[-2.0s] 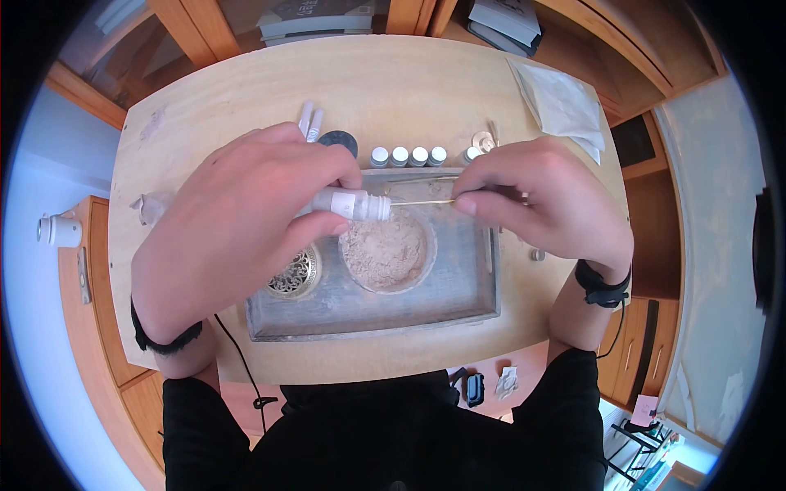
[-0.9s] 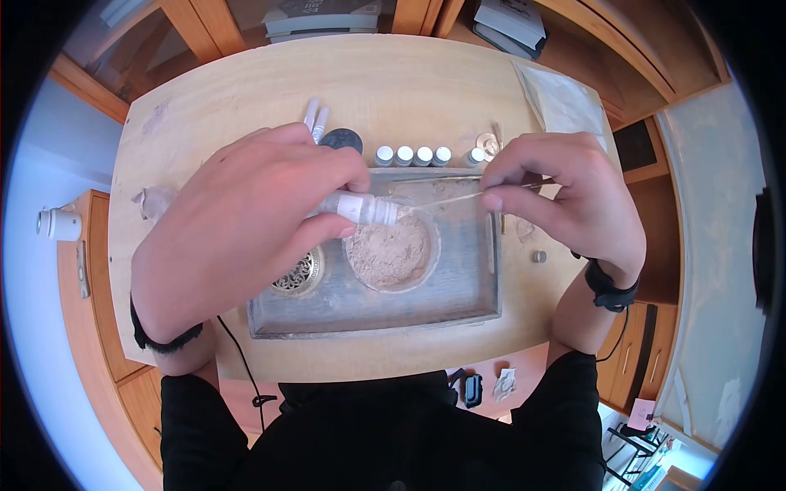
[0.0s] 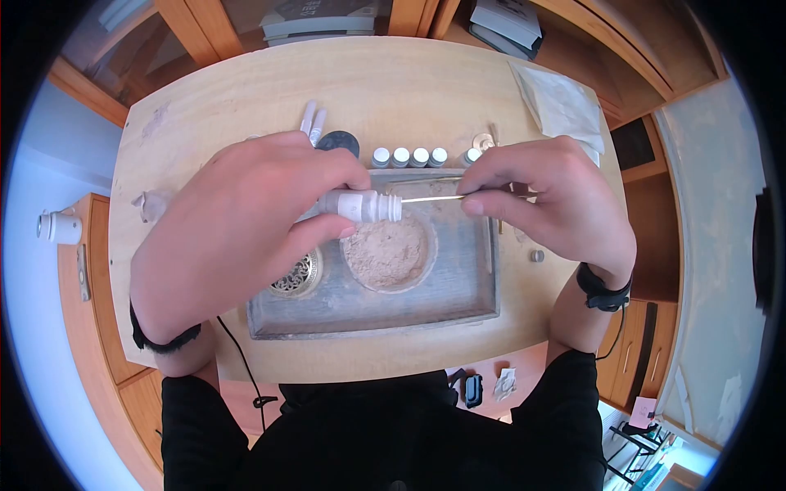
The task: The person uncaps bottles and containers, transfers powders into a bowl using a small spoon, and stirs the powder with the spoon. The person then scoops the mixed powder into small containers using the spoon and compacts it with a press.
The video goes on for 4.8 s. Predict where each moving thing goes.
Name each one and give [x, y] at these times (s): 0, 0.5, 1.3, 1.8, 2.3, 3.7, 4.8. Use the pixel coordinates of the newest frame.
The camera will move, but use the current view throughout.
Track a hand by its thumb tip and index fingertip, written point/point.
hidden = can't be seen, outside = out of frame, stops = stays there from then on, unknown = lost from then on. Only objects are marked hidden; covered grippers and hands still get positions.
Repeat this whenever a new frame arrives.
long thin brass spoon: [454, 196] [473, 196] [458, 186] [478, 200] [426, 196] [459, 196] [435, 208]
right hand: [471, 202]/[472, 190] [486, 200]/[488, 192] [475, 196]/[479, 185] [491, 204]/[495, 190] [448, 201]/[450, 192] [477, 200]/[481, 194] [452, 211]/[455, 202]

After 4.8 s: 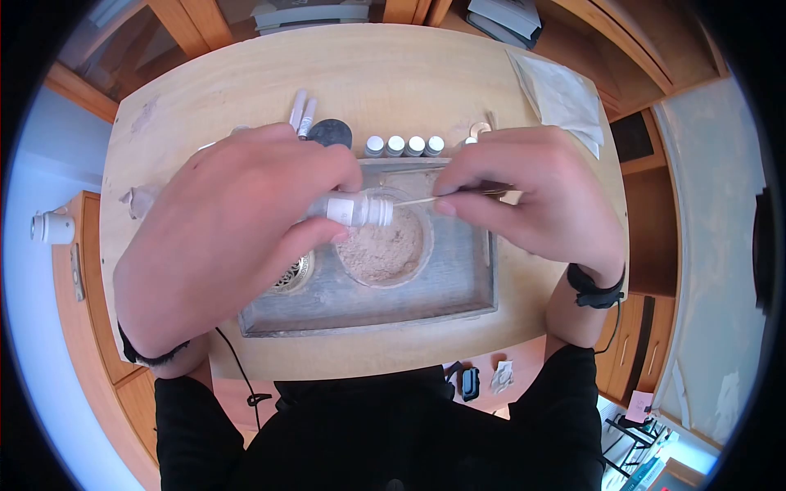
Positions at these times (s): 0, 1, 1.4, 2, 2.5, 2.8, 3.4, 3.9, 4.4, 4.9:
small clear labeled bottle: [349, 210] [344, 214] [345, 200] [351, 209] [344, 188] [353, 190] [354, 190] [348, 189] [352, 173] [357, 192]
long thin brass spoon: [431, 199] [474, 198] [442, 188] [463, 198] [461, 176] [450, 179] [444, 183] [488, 176] [475, 163] [460, 179]
left hand: [327, 234]/[332, 192] [323, 241]/[328, 198] [324, 229]/[328, 184] [312, 228]/[327, 189] [321, 215]/[336, 172] [328, 219]/[342, 174] [310, 211]/[343, 167] [304, 213]/[334, 166] [310, 209]/[336, 158] [323, 221]/[342, 172]
right hand: [450, 202]/[453, 192] [484, 208]/[490, 197] [457, 193]/[462, 181] [476, 202]/[485, 192] [469, 186]/[478, 175] [463, 187]/[465, 173] [462, 192]/[459, 173] [497, 183]/[502, 173] [487, 179]/[486, 162] [469, 191]/[471, 174]

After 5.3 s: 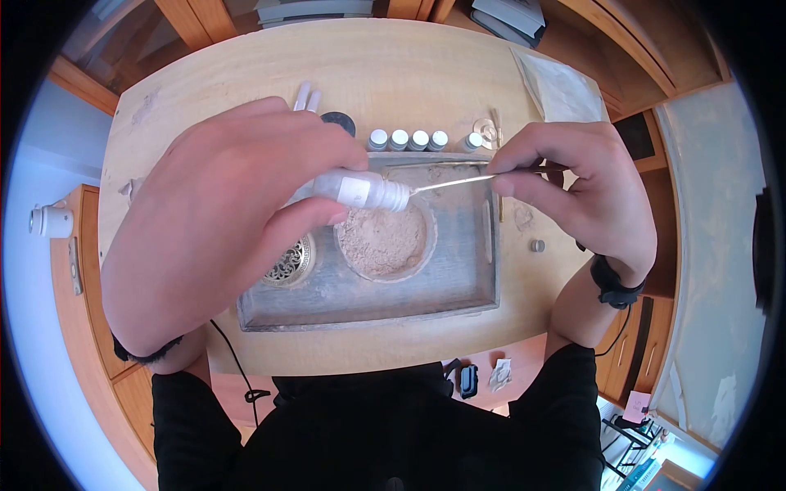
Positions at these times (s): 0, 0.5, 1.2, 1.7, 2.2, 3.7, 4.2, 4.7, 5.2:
small clear labeled bottle: [360, 190] [351, 178] [366, 198] [362, 206] [357, 183] [350, 174] [350, 176] [355, 177] [352, 183]
long thin brass spoon: [486, 177] [472, 170] [480, 188] [486, 189] [460, 171] [493, 165] [464, 177] [480, 171] [493, 180]
left hand: [323, 214]/[342, 167] [321, 210]/[338, 160] [327, 221]/[347, 176] [330, 230]/[347, 187] [325, 214]/[339, 165] [323, 209]/[340, 156] [322, 213]/[339, 158] [322, 213]/[339, 159] [322, 221]/[337, 162]
right hand: [497, 183]/[501, 173] [485, 177]/[489, 166] [489, 192]/[493, 182] [497, 195]/[503, 185] [472, 187]/[478, 171] [512, 177]/[506, 157] [479, 185]/[479, 170] [497, 181]/[494, 165] [511, 189]/[510, 174]

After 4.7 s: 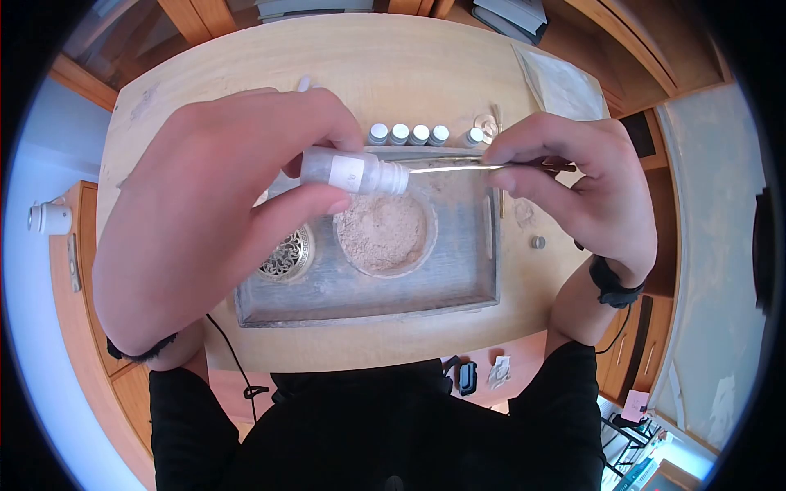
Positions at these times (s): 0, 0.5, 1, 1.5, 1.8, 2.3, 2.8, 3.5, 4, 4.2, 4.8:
small clear labeled bottle: [354, 172] [351, 178] [358, 178] [353, 177] [356, 177] [353, 174] [350, 176] [347, 174] [342, 171] [350, 164] [335, 179]
long thin brass spoon: [480, 167] [493, 175] [442, 175] [478, 169] [446, 175] [486, 165] [467, 176] [438, 173] [484, 162] [468, 155] [479, 168]
left hand: [321, 208]/[338, 153] [321, 216]/[336, 157] [321, 211]/[339, 156] [321, 211]/[333, 155] [325, 213]/[338, 157] [328, 213]/[342, 155] [322, 212]/[335, 155] [322, 209]/[334, 158] [310, 204]/[326, 154] [320, 202]/[333, 150] [312, 216]/[320, 165]
right hand: [497, 176]/[494, 160] [511, 185]/[510, 169] [464, 183]/[461, 167] [498, 179]/[498, 161] [466, 184]/[467, 168] [503, 178]/[502, 157] [485, 188]/[480, 170] [456, 184]/[453, 167] [502, 172]/[496, 155] [484, 168]/[478, 149] [500, 180]/[498, 164]

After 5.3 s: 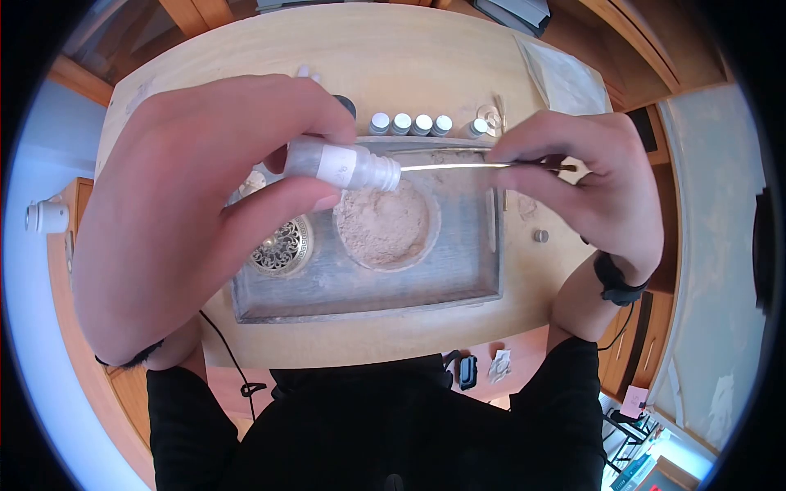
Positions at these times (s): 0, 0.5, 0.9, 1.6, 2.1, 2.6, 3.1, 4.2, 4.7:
small clear labeled bottle: [343, 164] [346, 158] [339, 161] [348, 150] [345, 154] [338, 167] [334, 175] [363, 183] [377, 173]
long thin brass spoon: [484, 164] [439, 156] [495, 156] [437, 144] [496, 142] [492, 158] [488, 167] [480, 196] [486, 195]
left hand: [313, 202]/[330, 145] [318, 196]/[332, 138] [307, 199]/[324, 143] [314, 191]/[330, 130] [311, 197]/[326, 136] [304, 204]/[323, 145] [301, 211]/[321, 158] [333, 193]/[362, 168] [361, 182]/[359, 154]
right hand: [498, 175]/[501, 158] [459, 167]/[459, 147] [514, 170]/[514, 148] [466, 155]/[461, 135] [515, 155]/[514, 134] [511, 168]/[510, 151] [511, 171]/[511, 159] [503, 204]/[499, 192] [502, 202]/[498, 189]

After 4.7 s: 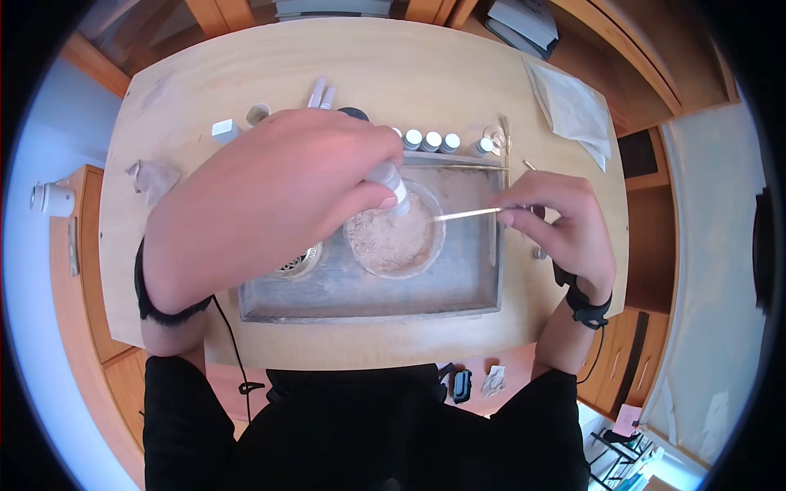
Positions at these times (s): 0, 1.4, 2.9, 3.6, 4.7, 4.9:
small clear labeled bottle: [389, 185] [393, 211] [398, 212] [395, 215] [383, 166] [382, 163]
long thin brass spoon: [486, 211] [467, 216] [509, 224] [474, 216] [523, 164] [489, 199]
left hand: [375, 193]/[374, 167] [395, 194]/[339, 184] [384, 194]/[342, 178] [393, 194]/[335, 183] [336, 190]/[349, 160] [315, 173]/[347, 134]
right hand: [501, 218]/[498, 206] [482, 223]/[480, 211] [515, 221]/[515, 206] [490, 223]/[492, 210] [531, 177]/[532, 172] [508, 208]/[509, 198]

